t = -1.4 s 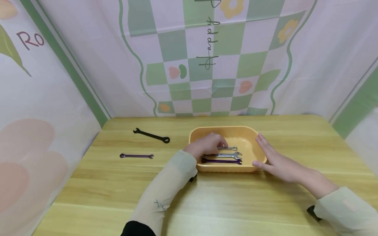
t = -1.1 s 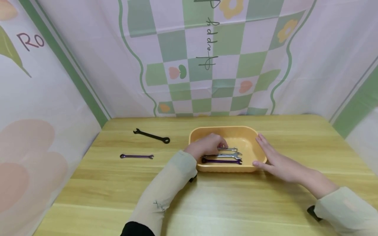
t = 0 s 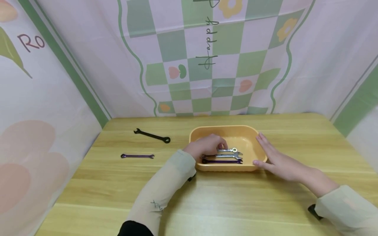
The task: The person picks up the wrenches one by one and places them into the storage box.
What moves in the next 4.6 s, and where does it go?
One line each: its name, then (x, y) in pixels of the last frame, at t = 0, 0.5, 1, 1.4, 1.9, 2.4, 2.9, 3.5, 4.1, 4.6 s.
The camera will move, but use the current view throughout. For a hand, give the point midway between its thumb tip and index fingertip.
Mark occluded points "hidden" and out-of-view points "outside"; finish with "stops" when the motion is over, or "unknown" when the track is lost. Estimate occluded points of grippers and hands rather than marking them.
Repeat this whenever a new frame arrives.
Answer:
left hand: (229, 150) (227, 149) (228, 149) (230, 148) (231, 146) (227, 142) (223, 136) (209, 131) (195, 132) (184, 138)

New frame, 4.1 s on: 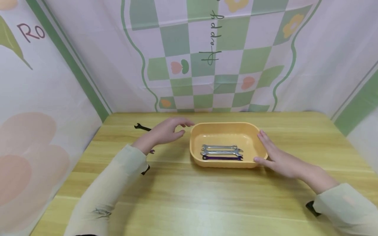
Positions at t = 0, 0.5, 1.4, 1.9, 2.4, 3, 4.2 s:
small purple wrench: (152, 151) (152, 151) (152, 151) (152, 151) (152, 151) (138, 151) (139, 150)
left hand: (197, 128) (186, 135) (169, 144) (162, 148) (156, 150) (151, 151) (150, 150)

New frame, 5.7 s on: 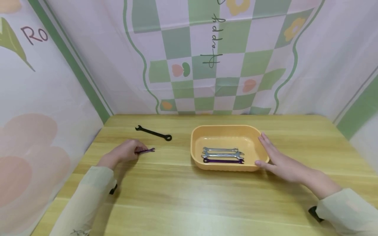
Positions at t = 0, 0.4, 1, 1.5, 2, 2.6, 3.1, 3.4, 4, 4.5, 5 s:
small purple wrench: (139, 152) (139, 151) (143, 149) (146, 145) (151, 141) (156, 139) (162, 140) (165, 140) (174, 139) (181, 138) (188, 137)
left hand: (150, 153) (149, 152) (153, 151) (157, 147) (161, 142) (166, 141) (172, 142) (175, 142) (184, 140) (191, 140) (196, 138)

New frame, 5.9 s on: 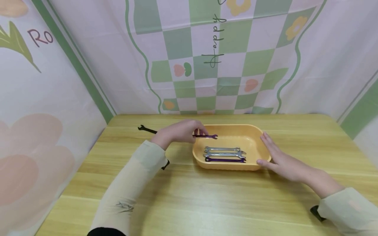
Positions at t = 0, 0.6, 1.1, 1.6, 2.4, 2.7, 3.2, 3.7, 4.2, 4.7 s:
small purple wrench: (199, 136) (206, 138) (212, 137) (218, 138) (224, 138) (224, 138) (225, 140) (225, 141) (224, 143) (222, 145)
left hand: (208, 137) (215, 139) (220, 139) (226, 139) (233, 139) (233, 139) (236, 141) (236, 143) (236, 144) (231, 146)

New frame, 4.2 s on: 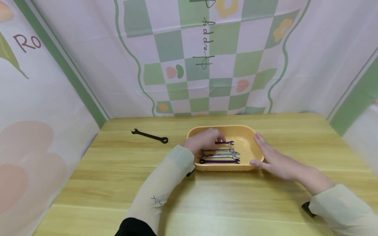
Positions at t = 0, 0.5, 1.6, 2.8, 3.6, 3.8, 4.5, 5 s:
left hand: (229, 144) (225, 147) (225, 147) (225, 147) (228, 142) (228, 141) (222, 139) (212, 134)

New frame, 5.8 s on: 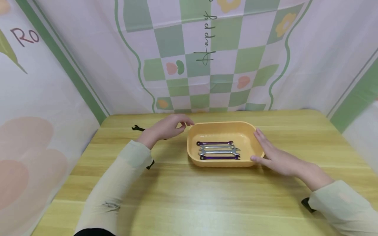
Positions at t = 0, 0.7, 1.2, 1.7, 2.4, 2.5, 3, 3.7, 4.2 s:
black wrench: (142, 130) (142, 130) (142, 130) (142, 130) (142, 130) (142, 130) (150, 133) (146, 133) (148, 134)
left hand: (197, 126) (180, 131) (173, 130) (167, 131) (164, 133) (165, 134) (165, 135) (165, 135) (161, 136)

